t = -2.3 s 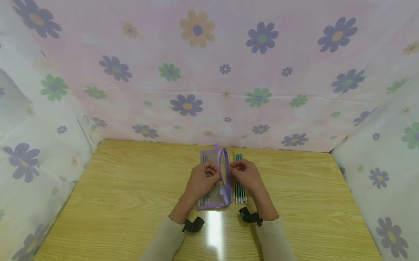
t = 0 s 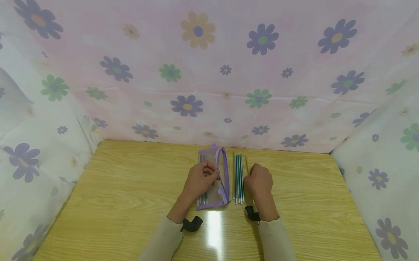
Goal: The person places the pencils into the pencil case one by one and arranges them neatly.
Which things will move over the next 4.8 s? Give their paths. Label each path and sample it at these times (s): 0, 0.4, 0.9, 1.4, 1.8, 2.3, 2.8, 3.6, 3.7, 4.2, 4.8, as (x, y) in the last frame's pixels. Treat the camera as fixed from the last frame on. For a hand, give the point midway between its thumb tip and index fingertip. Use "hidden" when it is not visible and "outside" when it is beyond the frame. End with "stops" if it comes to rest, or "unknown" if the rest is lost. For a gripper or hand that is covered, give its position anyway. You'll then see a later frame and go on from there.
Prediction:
yellow pencil: (249, 180) (250, 180) (252, 181) (247, 180) (241, 178) (234, 177) (230, 179) (226, 177) (226, 177) (224, 178) hidden
right hand: (247, 179) (247, 180) (248, 176) (242, 173) (236, 172) (229, 171) (225, 173) (221, 171) stops

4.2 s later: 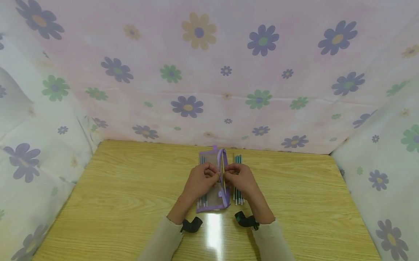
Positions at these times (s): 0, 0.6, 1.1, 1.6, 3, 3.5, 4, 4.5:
teal pencil: (242, 179) (242, 179) (242, 179) (242, 179) (248, 180) (252, 182) stops
right hand: (220, 172) (222, 171) (233, 168) (239, 170) (245, 176) (249, 182) stops

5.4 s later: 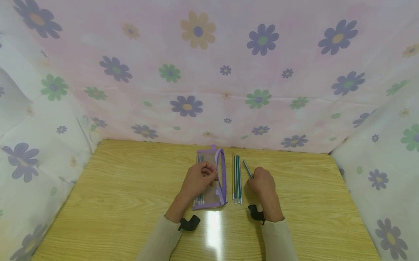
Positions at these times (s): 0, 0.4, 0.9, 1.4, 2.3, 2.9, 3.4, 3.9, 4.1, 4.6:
teal pencil: (253, 182) (252, 181) (248, 179) (241, 177) (233, 177) (230, 175) (227, 175) (225, 176) stops
right hand: (249, 182) (248, 180) (243, 179) (236, 174) (229, 174) (225, 171) (222, 170) stops

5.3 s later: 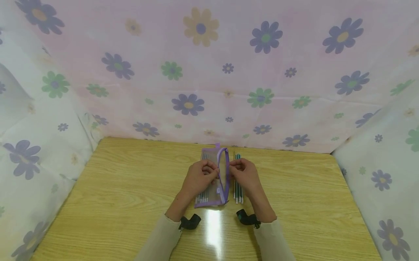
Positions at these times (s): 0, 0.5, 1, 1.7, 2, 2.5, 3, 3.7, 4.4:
right hand: (225, 166) (234, 167) (239, 171) (240, 174) (240, 175) (240, 179) (241, 180) (240, 179) (232, 178)

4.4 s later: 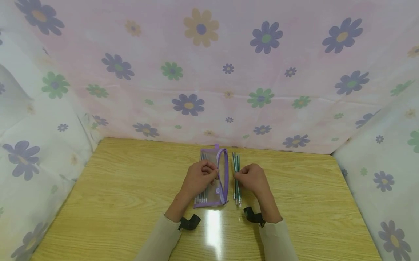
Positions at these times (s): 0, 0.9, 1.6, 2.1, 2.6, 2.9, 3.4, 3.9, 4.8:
teal pencil: (236, 178) (230, 177) (227, 177) (226, 176) (223, 177) hidden hidden hidden hidden
right hand: (233, 178) (226, 176) (222, 173) (221, 171) (219, 172) (219, 172) (222, 171) (233, 171) (236, 179)

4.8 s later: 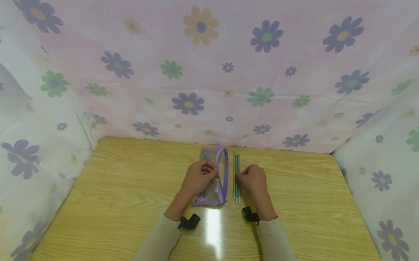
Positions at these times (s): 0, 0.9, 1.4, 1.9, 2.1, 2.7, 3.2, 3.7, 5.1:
teal pencil: (239, 178) (241, 178) (240, 177) (236, 177) (234, 176) (230, 176) (225, 176) (223, 176) hidden
right hand: (236, 178) (237, 180) (236, 179) (232, 178) (231, 178) (227, 177) (221, 176) (220, 174) (225, 171)

